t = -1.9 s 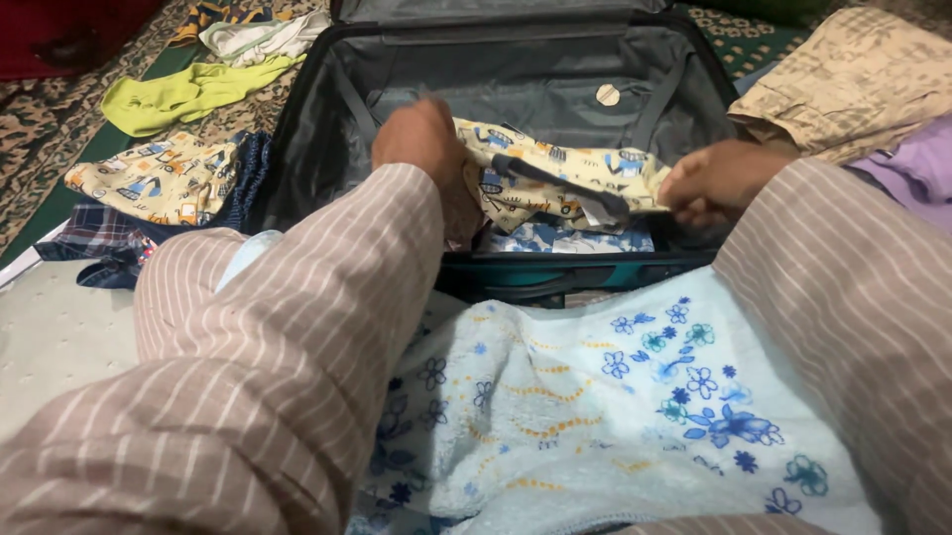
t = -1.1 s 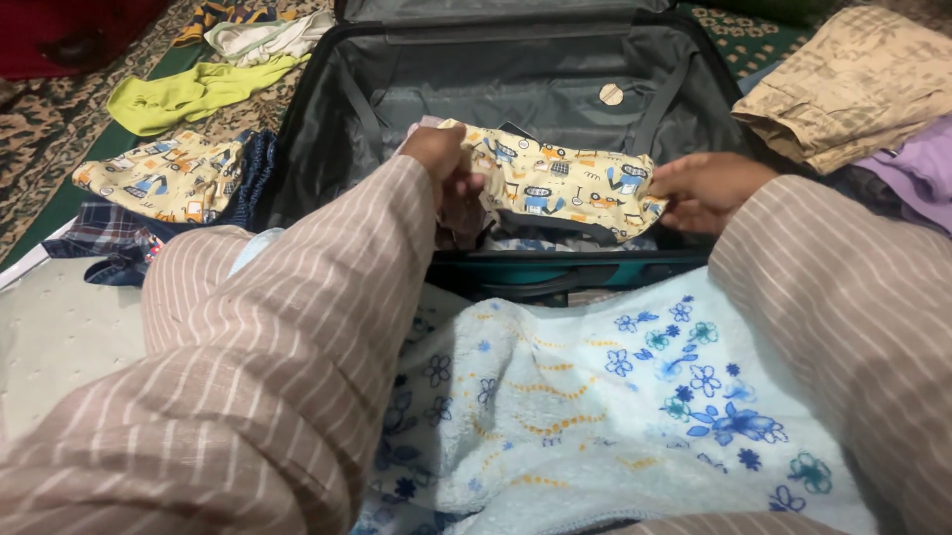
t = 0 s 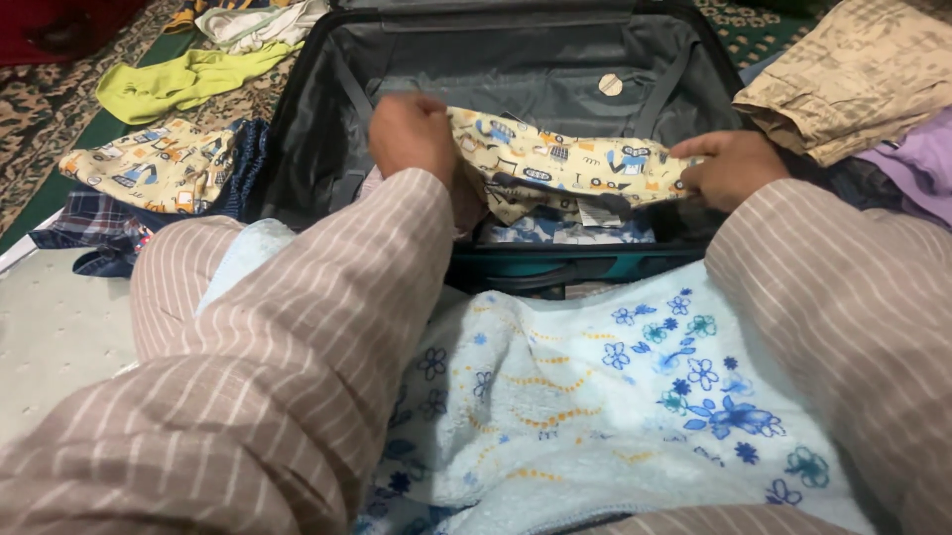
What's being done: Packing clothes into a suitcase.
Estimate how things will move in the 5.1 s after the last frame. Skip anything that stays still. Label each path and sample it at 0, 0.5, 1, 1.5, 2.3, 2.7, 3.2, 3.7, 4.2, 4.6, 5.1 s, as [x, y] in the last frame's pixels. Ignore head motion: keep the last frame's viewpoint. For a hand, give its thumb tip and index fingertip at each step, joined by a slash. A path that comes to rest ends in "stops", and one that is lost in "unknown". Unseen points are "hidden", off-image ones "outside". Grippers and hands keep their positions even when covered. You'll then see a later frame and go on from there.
yellow construction-vehicle print shirt: [565, 166] [562, 182] [538, 176] [547, 158] [583, 139] [590, 138] [570, 159] [571, 108] [580, 156] [580, 154] [595, 153]
left hand: [439, 111]/[440, 105] [455, 143]/[433, 98] [537, 217]/[515, 212] [551, 149]/[531, 228] [557, 72]/[582, 115] [502, 90]/[537, 131] [540, 118]/[541, 123] [529, 42]/[488, 3] [538, 136]/[527, 141] [529, 81]/[535, 96] [529, 88]/[514, 103]
right hand: [681, 181]/[673, 159] [662, 158]/[666, 141] [582, 184]/[593, 145] [590, 117]/[561, 131] [647, 82]/[595, 67] [662, 80]/[614, 62] [624, 101]/[607, 97] [624, 89]/[632, 13] [625, 113]/[638, 113] [634, 112]/[609, 101] [650, 112]/[610, 106]

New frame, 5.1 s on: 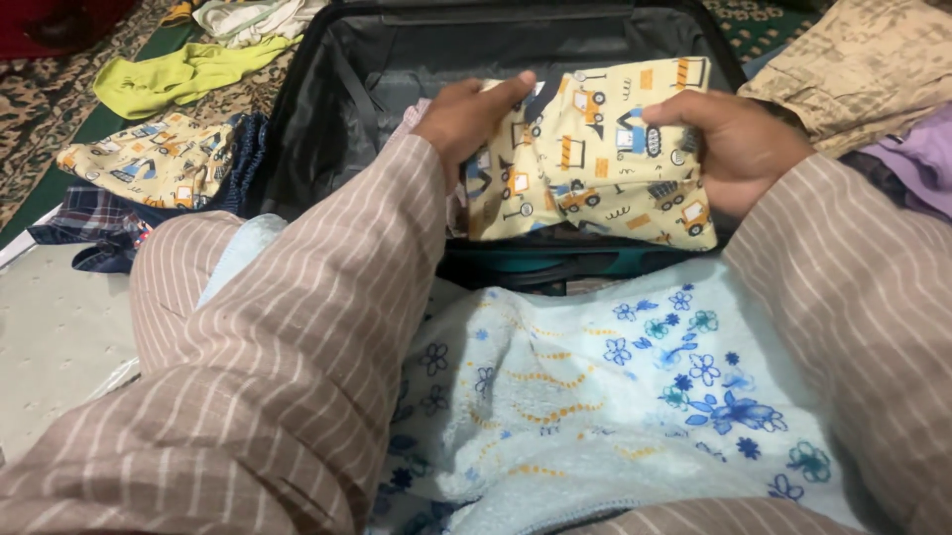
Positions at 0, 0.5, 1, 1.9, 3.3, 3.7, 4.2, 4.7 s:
yellow construction-vehicle print shirt: [592, 155] [639, 132] [587, 88] [570, 149] [592, 163] [570, 140] [388, 107] [208, 140]
left hand: [527, 89]/[512, 104] [515, 117]/[511, 148] [506, 43]/[587, 81] [529, 93]/[555, 100] [557, 113]/[567, 119] [547, 126]/[544, 135] [390, 107]/[390, 104] [214, 141]/[209, 144]
right hand: [647, 113]/[607, 108] [668, 90]/[657, 69] [603, 69]/[598, 43] [623, 97]/[562, 126] [614, 120]/[574, 128] [608, 97]/[578, 103] [471, 96]/[483, 83] [328, 120]/[347, 103]

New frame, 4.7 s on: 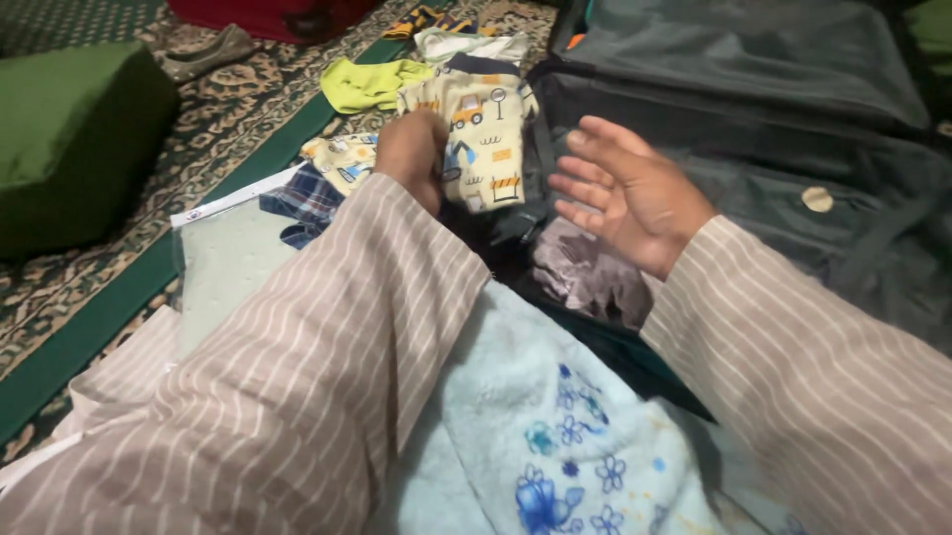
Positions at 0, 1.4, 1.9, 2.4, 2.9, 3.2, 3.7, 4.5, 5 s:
yellow construction-vehicle print shirt: [476, 137] [370, 168] [422, 175] stops
pink plaid pants: [589, 270] [589, 270] [589, 270] [671, 232] [674, 235] [726, 244] [775, 249] [787, 261] [767, 266]
left hand: [443, 130]/[439, 131] [427, 182]/[417, 165] [619, 198]/[607, 186] [645, 249]/[607, 213] [639, 213]/[627, 217] [683, 213]/[705, 196] [719, 188]/[718, 222] [668, 245]/[625, 237] [674, 271]/[634, 267]
right hand: [579, 141]/[581, 123] [611, 152]/[601, 141] [759, 191]/[744, 178] [723, 255]/[706, 261] [675, 256]/[676, 261] [763, 194]/[721, 199] [784, 220]/[753, 189] [879, 206]/[814, 196] [737, 275]/[714, 259]

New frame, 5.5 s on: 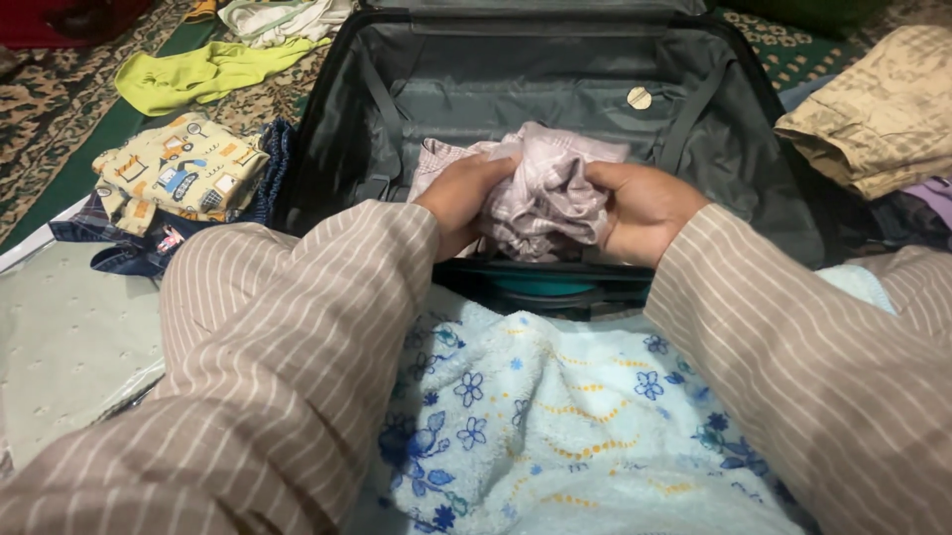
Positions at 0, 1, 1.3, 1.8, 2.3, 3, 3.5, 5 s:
pink plaid pants: [550, 187] [550, 156] [574, 158] [618, 153] [614, 159] [624, 152] [622, 151] [620, 166]
left hand: [516, 158]/[536, 165] [506, 135]/[531, 139] [512, 136]/[509, 160] [526, 186]/[533, 170] [520, 175]/[522, 166] [558, 186]/[541, 208] [554, 198]/[536, 212] [535, 154]/[537, 186]
right hand: [580, 166]/[544, 175] [571, 138]/[551, 158] [574, 157]/[565, 149] [600, 160]/[600, 149] [609, 158]/[604, 144] [599, 161]/[602, 152] [600, 160]/[602, 150] [612, 162]/[604, 154]

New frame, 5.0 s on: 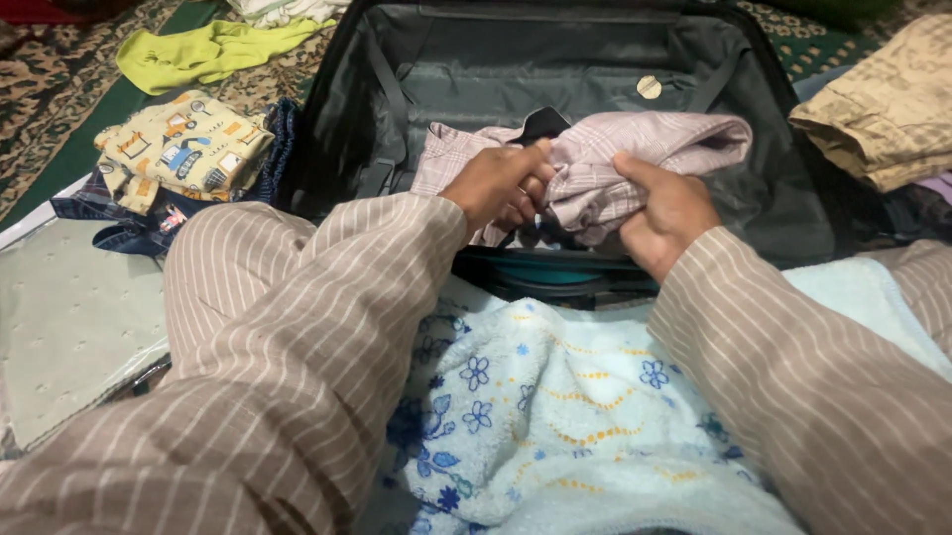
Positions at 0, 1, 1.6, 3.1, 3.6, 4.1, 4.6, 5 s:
pink plaid pants: [631, 160] [632, 163] [633, 162] [630, 160] [636, 143] [523, 125] [540, 117] [543, 123]
left hand: [545, 146]/[546, 179] [551, 156]/[558, 130] [552, 173]/[543, 166] [538, 148]/[537, 174] [552, 158]/[517, 103] [535, 134]/[543, 172] [510, 114]/[526, 119] [507, 103]/[524, 107]
right hand: [622, 156]/[615, 148] [620, 158]/[617, 151] [624, 158]/[619, 147] [620, 155]/[611, 142] [653, 123]/[635, 108] [514, 221]/[515, 174] [603, 134]/[584, 148] [591, 149]/[580, 153]

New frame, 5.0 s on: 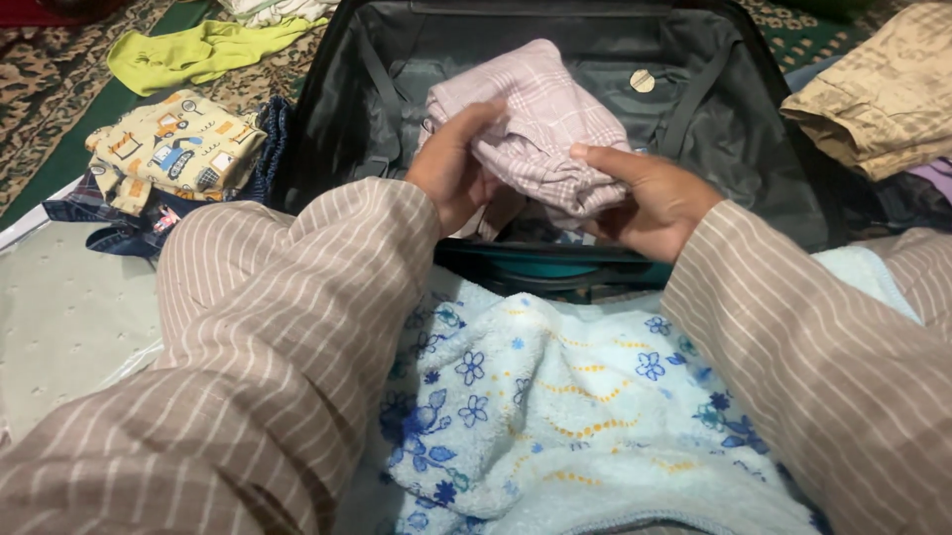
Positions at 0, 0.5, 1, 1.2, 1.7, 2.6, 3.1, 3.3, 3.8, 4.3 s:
pink plaid pants: [533, 126] [547, 125] [549, 141] [553, 138] [555, 155] [559, 146] [546, 150] [546, 147] [562, 152] [554, 169]
left hand: [496, 107]/[514, 110] [527, 126]/[541, 140] [517, 120]/[534, 133] [525, 122]/[537, 143] [471, 76]/[512, 115] [488, 108]/[498, 117] [488, 125]/[492, 118] [484, 122]/[483, 118] [498, 158]/[486, 134] [494, 168]/[491, 171]
right hand: [581, 151]/[571, 155] [578, 140]/[557, 154] [565, 150]/[548, 178] [571, 146]/[552, 166] [578, 155]/[556, 166] [630, 131]/[624, 122] [615, 145]/[602, 165] [618, 153]/[607, 153] [638, 153]/[636, 136] [622, 164]/[622, 151]

